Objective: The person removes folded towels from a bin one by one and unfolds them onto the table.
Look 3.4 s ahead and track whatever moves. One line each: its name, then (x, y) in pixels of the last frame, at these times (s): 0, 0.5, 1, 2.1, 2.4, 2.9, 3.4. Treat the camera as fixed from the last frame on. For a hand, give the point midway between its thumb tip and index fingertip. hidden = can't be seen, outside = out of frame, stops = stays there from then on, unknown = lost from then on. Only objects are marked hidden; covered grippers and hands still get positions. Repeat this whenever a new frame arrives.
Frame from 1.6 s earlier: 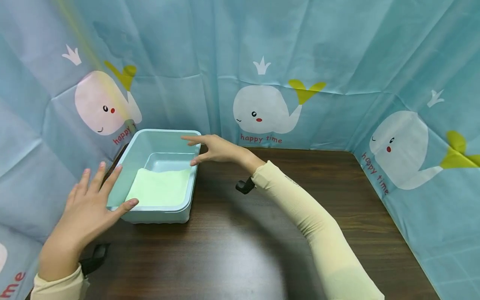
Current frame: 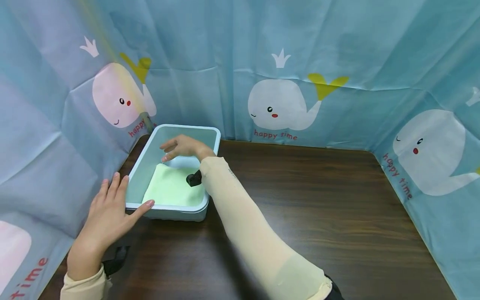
light green towel: (175, 187) (175, 187) (175, 187) (171, 186) (171, 187) (172, 185) (172, 175)
right hand: (154, 154) (156, 161) (152, 165) (150, 167) (150, 166) (148, 163) (148, 149)

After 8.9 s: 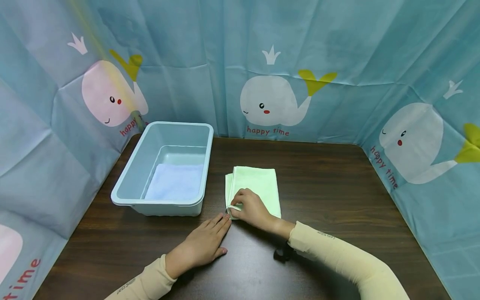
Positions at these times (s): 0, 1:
left hand: (223, 239) (232, 234)
right hand: (226, 210) (230, 199)

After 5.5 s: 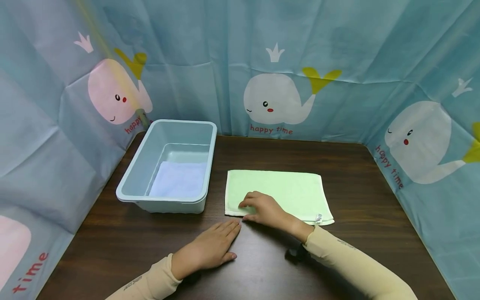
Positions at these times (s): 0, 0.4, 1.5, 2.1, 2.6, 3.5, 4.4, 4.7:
right hand: (236, 215) (239, 207) (252, 187) (253, 184) (252, 181) (250, 168) (246, 154) (243, 150)

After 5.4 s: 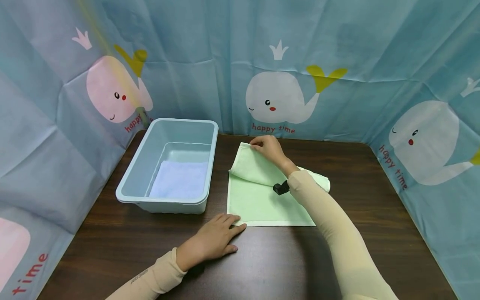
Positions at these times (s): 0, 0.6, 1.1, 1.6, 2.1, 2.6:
right hand: (245, 145) (243, 142) (241, 142) (239, 145) (240, 145) (262, 142)

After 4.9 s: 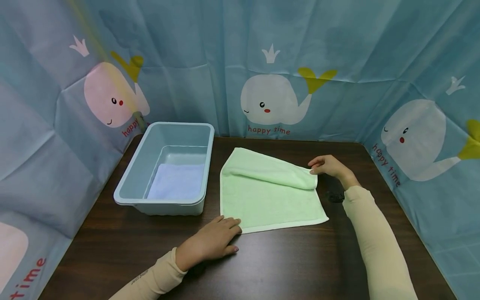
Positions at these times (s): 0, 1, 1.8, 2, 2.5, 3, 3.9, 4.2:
left hand: (234, 243) (235, 241) (230, 244) (229, 244) (235, 240) (233, 241) (252, 247) (260, 253)
right hand: (306, 169) (308, 167) (302, 150) (300, 148) (298, 149) (296, 149) (293, 153) (291, 153)

